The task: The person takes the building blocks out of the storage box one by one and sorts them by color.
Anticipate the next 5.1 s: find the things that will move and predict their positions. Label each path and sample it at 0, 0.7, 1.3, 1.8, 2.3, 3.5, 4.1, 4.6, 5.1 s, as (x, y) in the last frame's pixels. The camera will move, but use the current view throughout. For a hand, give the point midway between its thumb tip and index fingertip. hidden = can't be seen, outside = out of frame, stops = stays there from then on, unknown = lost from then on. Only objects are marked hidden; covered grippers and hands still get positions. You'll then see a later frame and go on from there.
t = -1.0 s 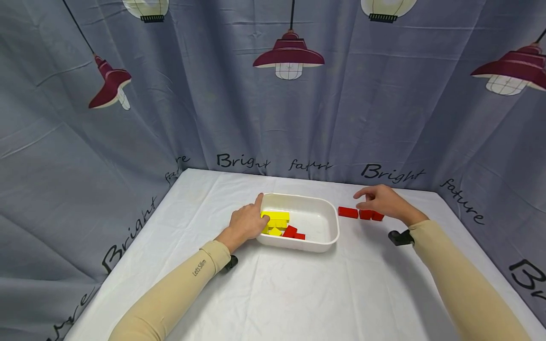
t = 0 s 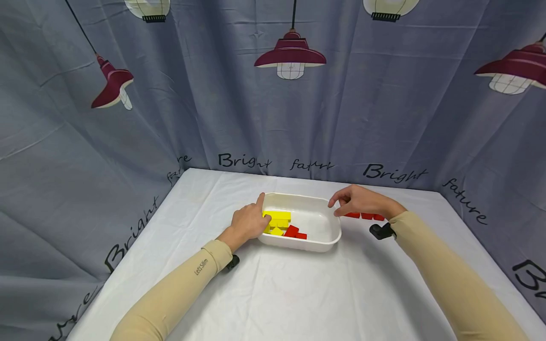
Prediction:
small red cube block: (302, 236) (302, 236) (302, 236) (302, 236) (302, 235) (305, 235) (305, 230) (311, 220) (322, 214)
right hand: (339, 211) (323, 218) (314, 225) (312, 233) (312, 232) (312, 233) (314, 228) (321, 219) (332, 213)

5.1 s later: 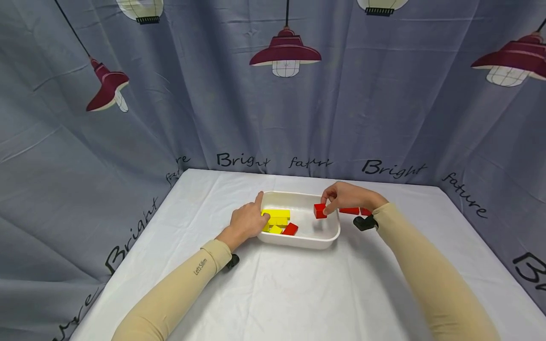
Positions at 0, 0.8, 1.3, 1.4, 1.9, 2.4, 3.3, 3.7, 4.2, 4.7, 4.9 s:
small red cube block: (320, 211) (340, 206) (348, 206) (348, 208) (348, 216) stops
right hand: (330, 210) (350, 205) (358, 206) (358, 208) (357, 216) (357, 218) (357, 215) (354, 212) (343, 209) (335, 210) (330, 210)

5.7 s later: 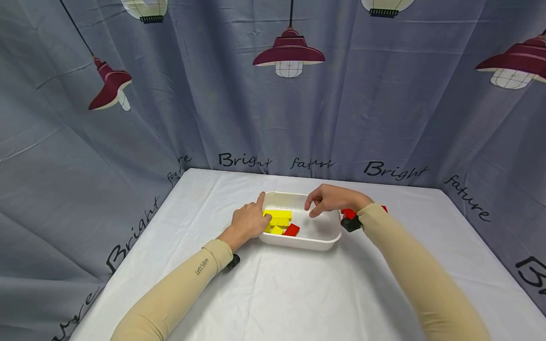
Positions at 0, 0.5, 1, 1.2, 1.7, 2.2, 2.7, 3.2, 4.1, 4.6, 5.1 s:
red rectangular block: (291, 231) (291, 231) (291, 231) (291, 231) (291, 231) (291, 231) (291, 231) (290, 229) (309, 217) (322, 212) (337, 210)
right hand: (315, 213) (309, 218) (303, 223) (302, 224) (301, 227) (301, 228) (301, 228) (304, 225) (323, 213) (337, 210) (352, 208)

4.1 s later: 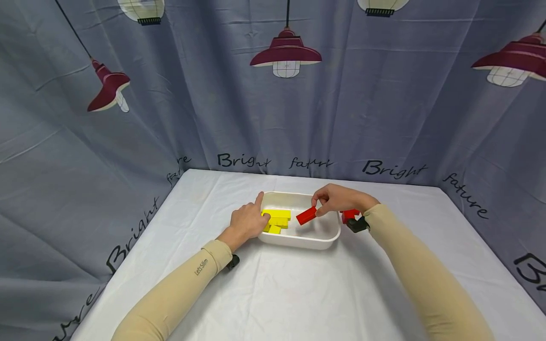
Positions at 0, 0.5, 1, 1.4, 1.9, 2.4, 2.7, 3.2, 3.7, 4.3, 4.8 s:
red rectangular block: (307, 216) (320, 211) (335, 209) (350, 208) (363, 211) (368, 218) stops
right hand: (321, 212) (335, 209) (351, 207) (368, 206) (379, 212) (383, 218) (383, 221) (382, 223) (382, 220) (361, 214) (343, 210)

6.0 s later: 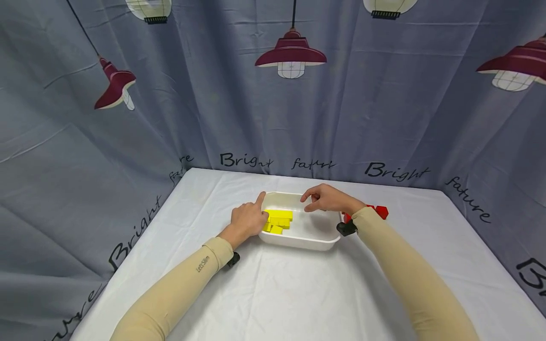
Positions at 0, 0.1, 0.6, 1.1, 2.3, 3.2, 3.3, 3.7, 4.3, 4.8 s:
long yellow block: (278, 214) (278, 214) (278, 214) (278, 214) (281, 213) (301, 209) (305, 209) (318, 210) (343, 212) (356, 218)
right hand: (310, 206) (308, 206) (300, 211) (297, 215) (301, 216) (319, 208) (323, 208) (339, 208) (365, 213) (381, 218)

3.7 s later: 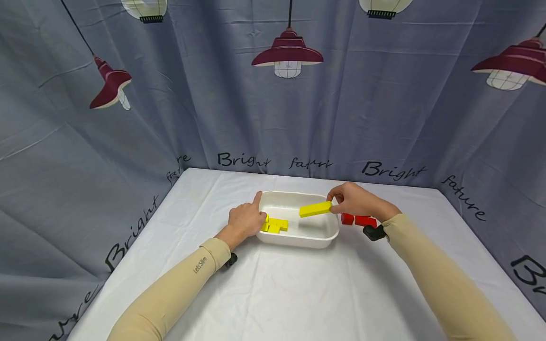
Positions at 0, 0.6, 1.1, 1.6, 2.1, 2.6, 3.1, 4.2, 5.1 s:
long yellow block: (316, 209) (340, 211) (353, 217) (359, 226) (356, 235) stops
right hand: (336, 207) (362, 211) (378, 217) (383, 226) (378, 236) (378, 242) (375, 239) (359, 225) (331, 214)

